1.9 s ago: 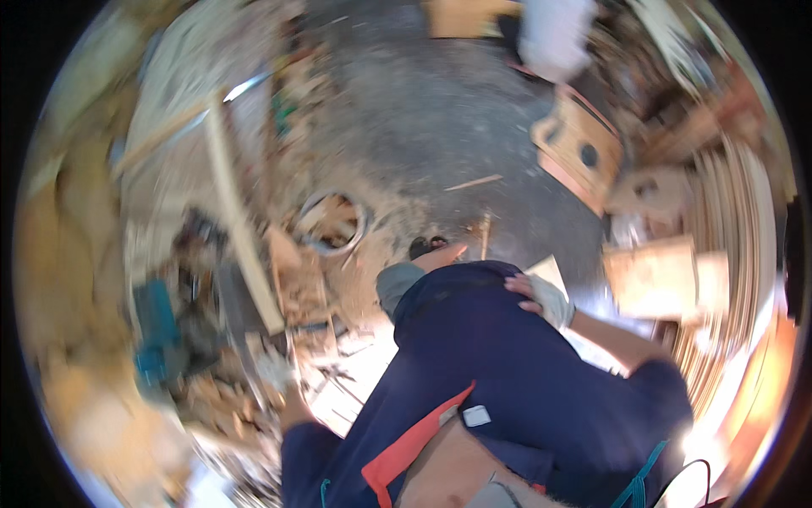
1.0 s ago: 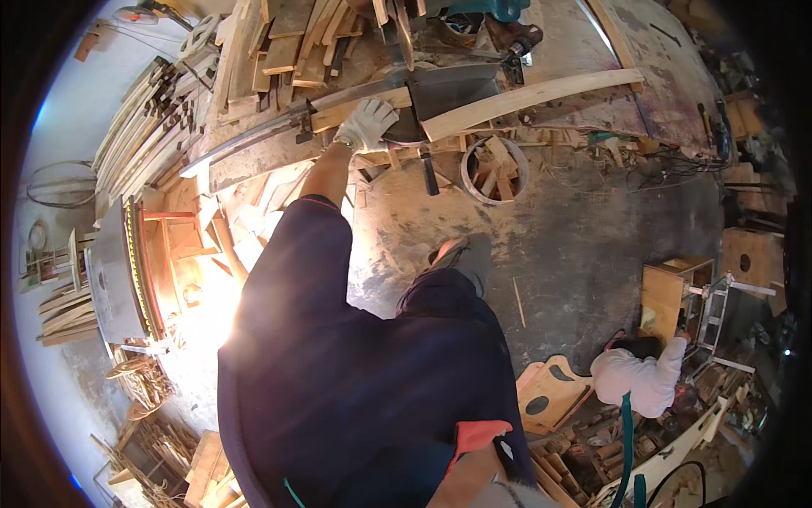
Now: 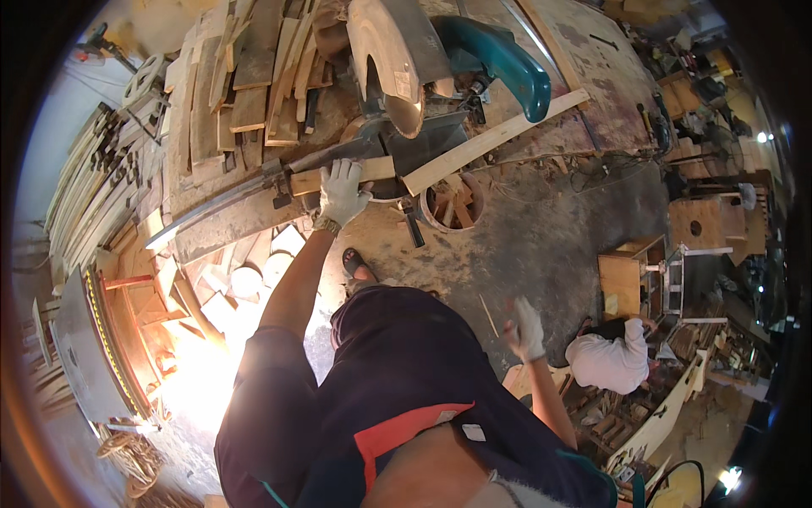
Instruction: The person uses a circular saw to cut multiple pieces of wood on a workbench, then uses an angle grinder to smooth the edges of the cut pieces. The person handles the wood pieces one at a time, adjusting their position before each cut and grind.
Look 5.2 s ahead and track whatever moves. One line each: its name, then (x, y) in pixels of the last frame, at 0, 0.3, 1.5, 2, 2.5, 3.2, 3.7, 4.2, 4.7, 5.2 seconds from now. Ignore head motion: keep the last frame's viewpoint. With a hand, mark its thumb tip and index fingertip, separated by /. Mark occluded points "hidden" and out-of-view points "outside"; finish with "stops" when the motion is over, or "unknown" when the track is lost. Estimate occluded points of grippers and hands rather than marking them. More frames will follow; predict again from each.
teal miter saw head: (438, 57) (438, 57) (438, 57) (438, 54) (446, 65) (437, 109) (415, 129) (415, 130) (426, 129) (471, 77)
long pale wood plank: (497, 137) (497, 137) (434, 137) (410, 143) (409, 146) (412, 146) (509, 117) (505, 122) (514, 127) (485, 129)
short wood slat: (343, 175) (369, 216) hidden hidden hidden (519, 52) stops
left hand: (366, 184)/(357, 162) (385, 225)/(384, 206) (339, 181)/(337, 167) (306, 193)/(301, 181) (336, 183)/(297, 155) (334, 183)/(305, 158) (315, 191)/(285, 167) (305, 192)/(276, 166) (301, 190)/(274, 162) (325, 217)/(306, 206)
right hand: (498, 319)/(506, 297) (449, 221)/(441, 221) (511, 48)/(487, 13) (459, 41)/(458, 14) (490, 54)/(487, 27) (482, 174)/(481, 151) (444, 212)/(457, 183) (427, 217)/(441, 191) (426, 209)/(442, 184) (443, 62)/(452, 81)

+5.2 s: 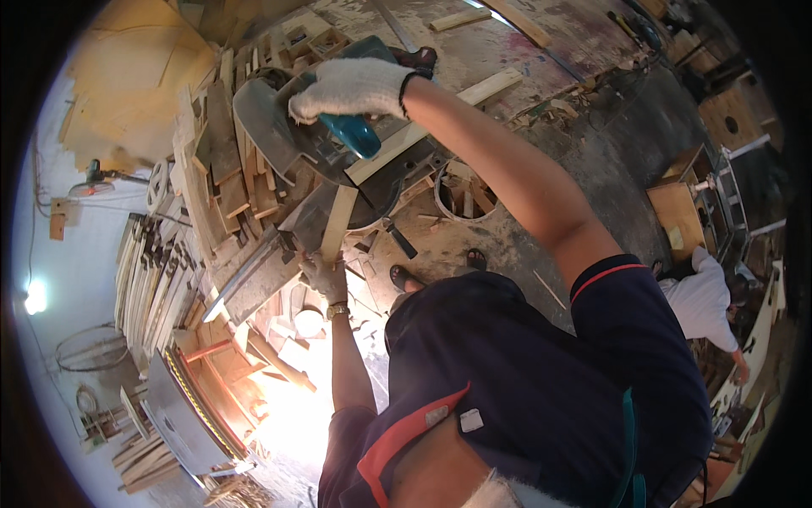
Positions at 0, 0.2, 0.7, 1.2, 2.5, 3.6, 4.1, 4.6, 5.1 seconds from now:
teal miter saw head: (317, 117) (302, 108) (307, 102) (307, 102) (352, 133) (372, 165) (319, 125) (320, 96) (320, 96)
long pale wood plank: (438, 121) (438, 121) (438, 121) (407, 138) (326, 198) (307, 197) (359, 168) (359, 168) (391, 149)
short wood slat: (336, 226) (360, 240) (475, 163) hidden (486, 37) stops
short wood slat: hidden hidden hidden hidden hidden hidden (329, 216) (396, 226) (466, 26)
left hand: (339, 253)/(319, 250) (364, 270)/(344, 267) (392, 225)/(374, 214) (374, 189)/(350, 178) (329, 224)/(296, 211) (320, 240)/(290, 223) (325, 235)/(290, 221) (381, 269)/(359, 256) (376, 187)/(355, 170)
right hand: (304, 112)/(333, 116) (352, 110)/(358, 120) (503, 132)/(500, 136) (326, 56)/(333, 30) (405, 171)/(399, 124) (424, 231)/(421, 191) (345, 148)/(361, 118) (401, 180)/(410, 182) (516, 70)/(508, 71)

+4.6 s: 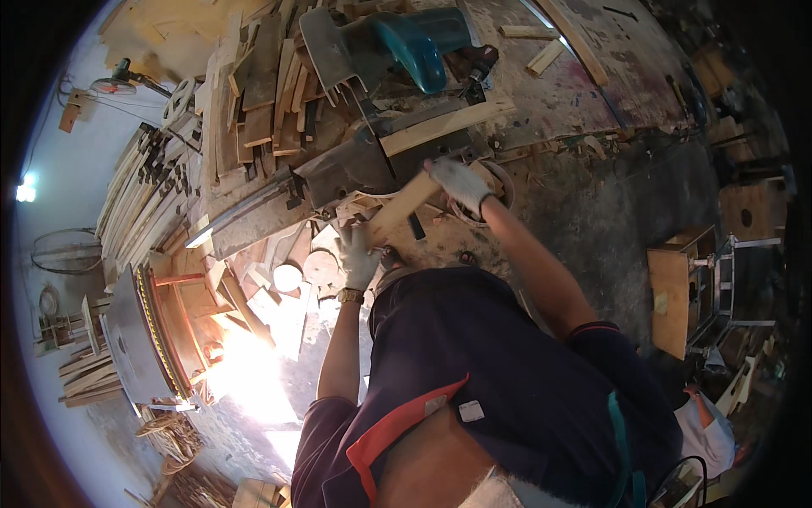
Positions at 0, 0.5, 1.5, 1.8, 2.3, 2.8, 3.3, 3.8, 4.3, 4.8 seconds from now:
teal miter saw head: (378, 51) (378, 51) (378, 51) (378, 51) (378, 51) (373, 47) (390, 77) (422, 126) stops
long pale wood plank: (441, 126) (438, 125) (440, 181) (461, 210) (384, 170) (363, 160) (363, 161) (356, 165) stops
short wood slat: (401, 207) (523, 36) stops
left hand: (379, 244)/(360, 225) (396, 162)/(380, 140) (418, 249)/(410, 225) (428, 239)/(430, 211) (370, 191)/(358, 171) (362, 177)/(352, 167) (358, 182)/(349, 172) (358, 186)/(348, 180) stops
right hand: (426, 161)/(433, 166) (568, 92)/(559, 90) (437, 199)/(436, 204) (485, 233)/(484, 226) (508, 109)/(511, 95) (390, 33)/(397, 12) (435, 112)/(436, 71) (457, 203)/(466, 162) (452, 208)/(463, 168) (447, 211)/(458, 169)

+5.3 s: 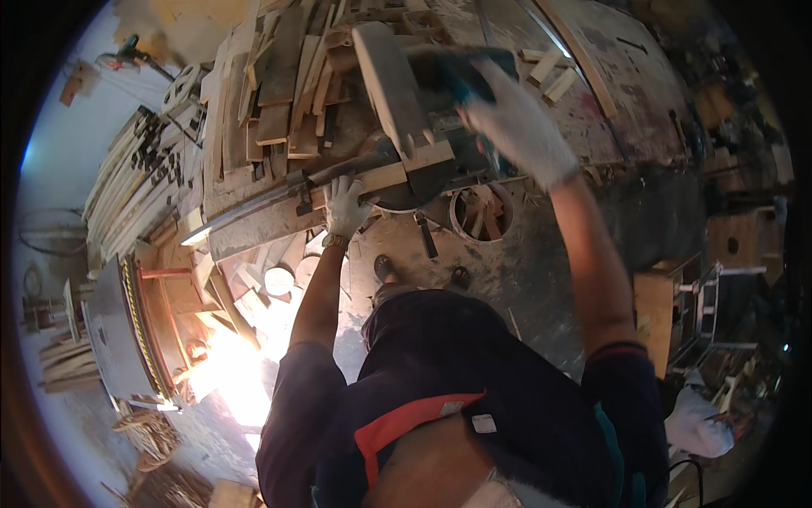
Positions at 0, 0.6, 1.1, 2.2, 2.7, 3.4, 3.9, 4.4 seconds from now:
teal miter saw head: (425, 86) (425, 67) stops
long pale wood plank: (365, 183) (476, 257) (547, 347) hidden hidden hidden (570, 87) (570, 87)
small wood block: (429, 156) (429, 156) (437, 162) (392, 388) hidden hidden hidden hidden
left hand: (371, 198)/(360, 186) (450, 260)/(450, 242) (428, 180)/(404, 159) (397, 388)/(395, 384) (361, 483)/(364, 474) (399, 350)/(396, 352) (404, 311)/(405, 315) (421, 359)/(421, 362)
right hand: (461, 113)/(467, 87) (498, 246)/(487, 254) (537, 345)/(532, 349) (471, 261)/(473, 260) (447, 289)/(449, 287) (521, 309)/(522, 307) (595, 172)/(596, 177) (583, 108)/(579, 113)

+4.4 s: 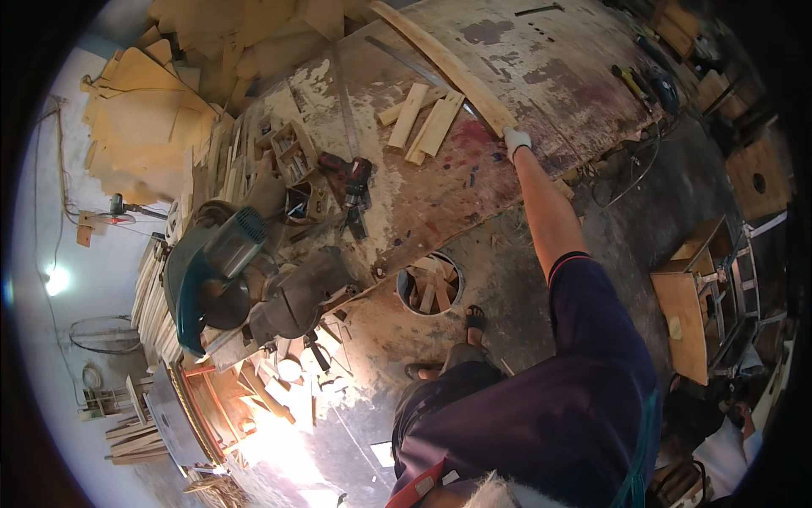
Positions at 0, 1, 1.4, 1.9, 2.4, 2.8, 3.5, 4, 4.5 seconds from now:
teal miter saw head: (209, 273) (209, 273) (209, 273) (209, 273) (209, 273) (209, 273) (209, 273) (211, 274) (266, 279)
long brownish wood plank: (450, 63) (399, 218) (364, 338) (327, 344) (331, 283) (325, 267) (315, 275) (294, 288) (284, 299)
left hand: (372, 431)/(377, 433) (409, 336)/(393, 328) (343, 362)/(330, 347) (307, 335)/(299, 328) (305, 308)/(297, 304) (294, 307)/(288, 305) (298, 303)/(292, 304) (300, 298)/(300, 297) (303, 298)/(303, 298)
right hand: (502, 126)/(504, 132) (461, 294)/(454, 299) (467, 230)/(452, 228) (456, 275)/(452, 269) (428, 216)/(433, 216) (402, 215)/(407, 214) (401, 220)/(413, 221) (201, 256)/(208, 218) (310, 331)/(308, 308)

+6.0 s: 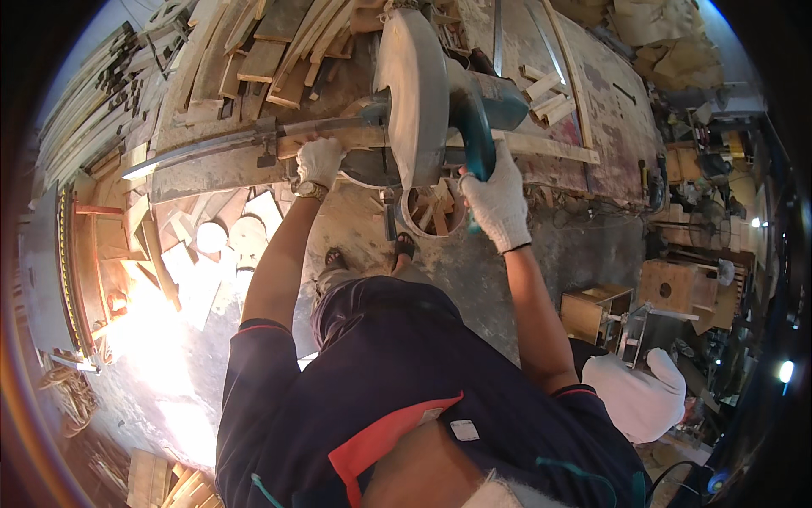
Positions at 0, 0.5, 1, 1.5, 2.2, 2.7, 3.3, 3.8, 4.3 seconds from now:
teal miter saw head: (444, 104) (450, 116) (445, 120) (468, 57) (459, 52) (453, 50) (462, 58) (451, 101) (446, 131)
long brownish wood plank: (454, 136) (373, 135) (512, 147) (520, 152) stops
short brownish wood slat: hidden hidden hidden (333, 152) (316, 166) (326, 143) (332, 137) (336, 140) (338, 142)
left hand: (344, 151)/(331, 152) (342, 155)/(338, 157) (346, 153)/(335, 156) (343, 177)/(327, 161) (333, 177)/(330, 170) (349, 145)/(345, 149) (332, 151)/(328, 139) (327, 156)/(326, 142) (330, 161)/(328, 144)
right hand: (466, 177)/(478, 163) (460, 201)/(471, 178) (453, 200)/(467, 172) (508, 45)/(526, 42) (496, 48)/(504, 48) (496, 47)/(504, 45) (487, 57)/(504, 36) (475, 173)/(481, 142) (446, 213)/(457, 190)

